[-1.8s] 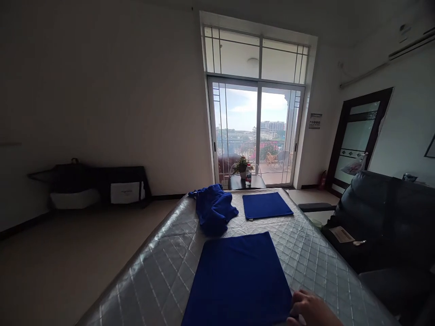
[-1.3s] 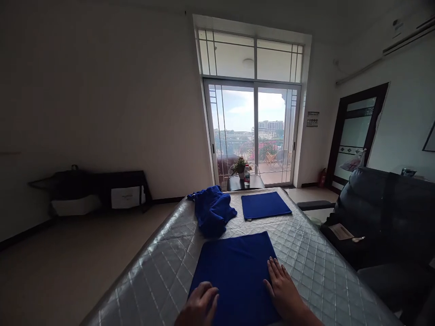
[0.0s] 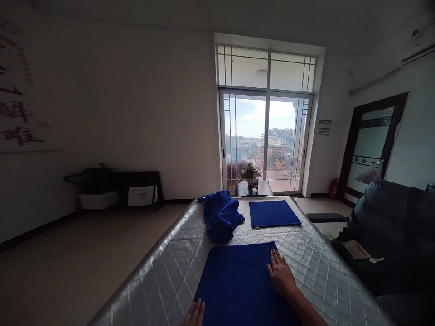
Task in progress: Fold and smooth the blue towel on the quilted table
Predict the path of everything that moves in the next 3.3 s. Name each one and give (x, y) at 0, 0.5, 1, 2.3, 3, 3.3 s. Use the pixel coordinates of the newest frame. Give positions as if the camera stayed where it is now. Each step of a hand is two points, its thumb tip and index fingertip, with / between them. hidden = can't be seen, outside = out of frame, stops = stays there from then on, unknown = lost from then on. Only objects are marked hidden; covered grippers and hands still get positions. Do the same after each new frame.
right hand: (267, 264)/(270, 251) (271, 266)/(270, 253) (269, 265)/(271, 251) (268, 253)/(267, 242) stops

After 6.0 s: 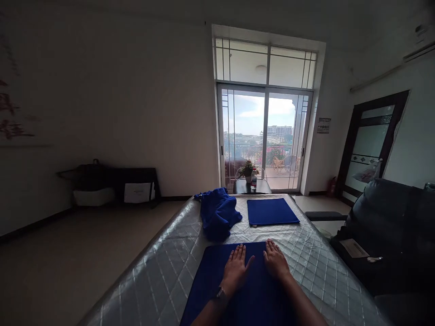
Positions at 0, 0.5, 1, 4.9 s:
blue towel: (238, 281) (238, 281) (238, 281) (278, 201)
left hand: (251, 260)/(245, 248) (220, 262)/(215, 251) (235, 260)/(228, 249) (257, 217)/(260, 218)

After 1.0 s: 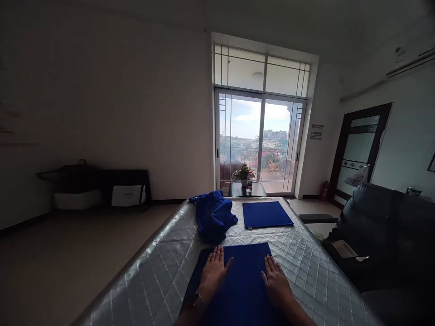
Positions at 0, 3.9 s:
blue towel: (237, 280) (270, 208)
left hand: (232, 260)/(225, 250) (253, 218)/(256, 220)

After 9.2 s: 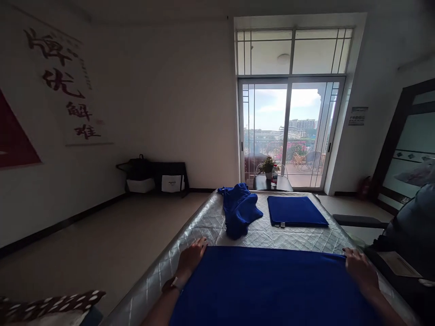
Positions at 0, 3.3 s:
right hand: (348, 260)/(340, 253) (325, 269)/(323, 256)

